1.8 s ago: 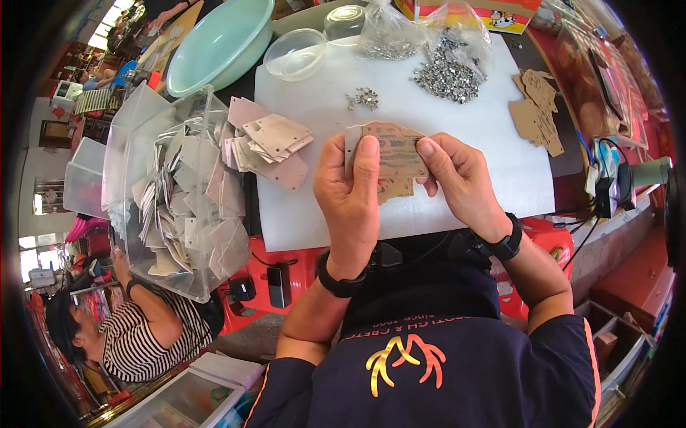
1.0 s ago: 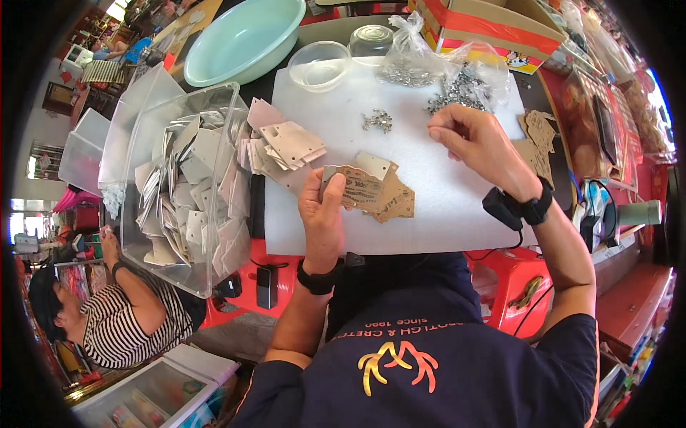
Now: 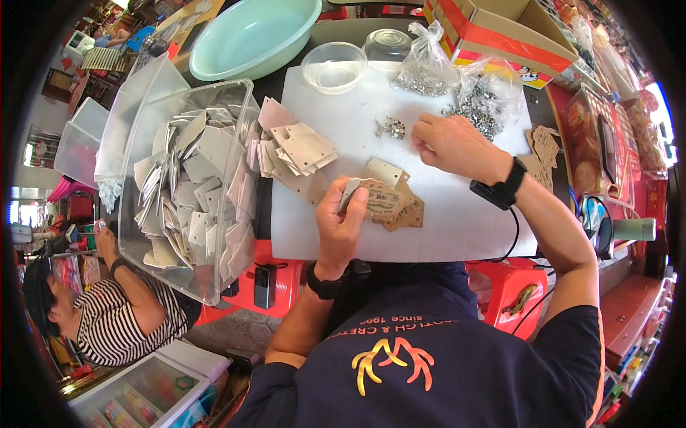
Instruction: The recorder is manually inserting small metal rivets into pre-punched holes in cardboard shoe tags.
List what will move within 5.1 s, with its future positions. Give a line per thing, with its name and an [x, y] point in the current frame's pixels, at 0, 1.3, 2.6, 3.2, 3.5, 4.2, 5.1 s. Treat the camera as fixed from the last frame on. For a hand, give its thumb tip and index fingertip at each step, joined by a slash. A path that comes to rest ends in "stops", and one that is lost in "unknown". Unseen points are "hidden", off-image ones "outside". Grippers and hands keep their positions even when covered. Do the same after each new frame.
brown printed cardboard tag with grey backing: [374, 200] [431, 196] [440, 201] [421, 212] stops
small metal rivet: hidden [434, 165] [449, 182] [428, 193] hidden hidden hidden
left hand: [363, 191]/[366, 184] [427, 182]/[420, 176] [440, 187]/[435, 178] [423, 195]/[422, 191] [423, 206]/[420, 201] [419, 203]/[418, 199] [418, 201]/[417, 196]
right hand: [425, 148]/[427, 142] [443, 162]/[439, 167] [456, 192]/[444, 186] [438, 196]/[434, 192] [487, 146]/[487, 139] [474, 161]/[471, 155] [464, 169]/[466, 165]

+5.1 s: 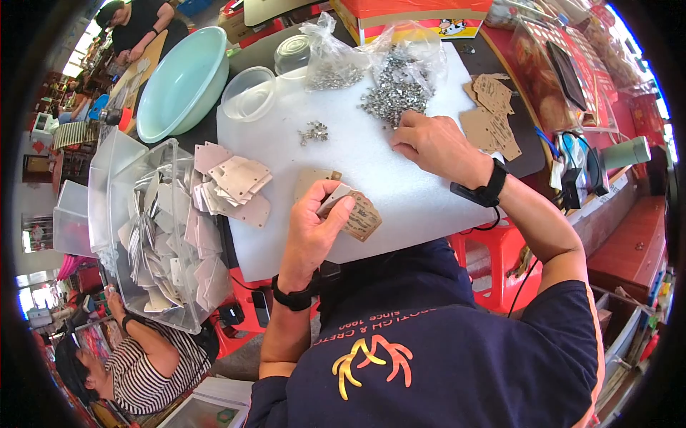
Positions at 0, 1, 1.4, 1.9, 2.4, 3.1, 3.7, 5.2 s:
brown printed cardboard tag with grey backing: [357, 212] [353, 195] [349, 196] [343, 190] [349, 183] [356, 178] [358, 180] [340, 191]
left hand: [349, 197]/[351, 192] [342, 181]/[342, 171] [340, 183]/[339, 174] [337, 180]/[335, 173] [343, 173]/[341, 166] [348, 171]/[347, 162] [348, 172]/[347, 164] [326, 179]/[328, 167]
right hand: [402, 147]/[403, 143] [396, 154]/[396, 149] [399, 161]/[405, 158] [403, 162]/[403, 158] [377, 169]/[378, 163] [367, 170]/[371, 162] [372, 167]/[375, 164] [419, 143]/[421, 140]

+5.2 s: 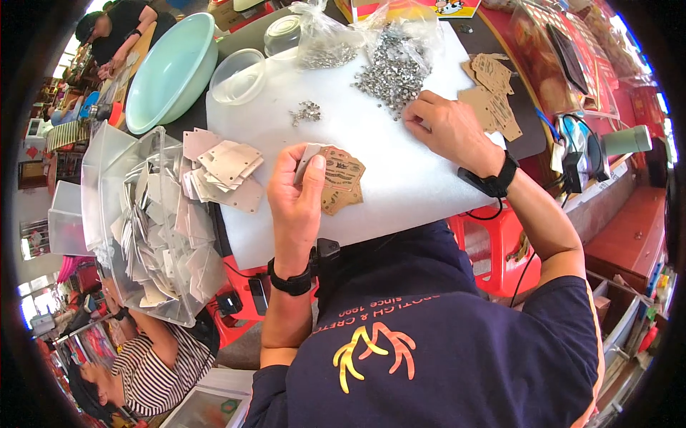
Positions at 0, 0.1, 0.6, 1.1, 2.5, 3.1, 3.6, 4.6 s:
brown printed cardboard tag with grey backing: [333, 172] [332, 173] [337, 169] [348, 164] [348, 163] [348, 167] [354, 170] [531, 123]
small metal rivet cap: hidden hidden hidden [364, 146] [347, 142] [348, 147] hidden hidden
left hand: [318, 160]/[319, 148] [318, 159]/[318, 148] [322, 156]/[325, 145] [336, 156]/[334, 147] [340, 155]/[339, 145] [341, 156]/[337, 150] [350, 164]/[341, 154] [348, 173]/[345, 155]
right hand: [415, 122]/[417, 120] [416, 124]/[418, 121] [417, 134]/[421, 130] [376, 152]/[380, 145] [358, 149]/[361, 142] [361, 156]/[360, 143] [365, 164]/[367, 150] [544, 109]/[537, 116]

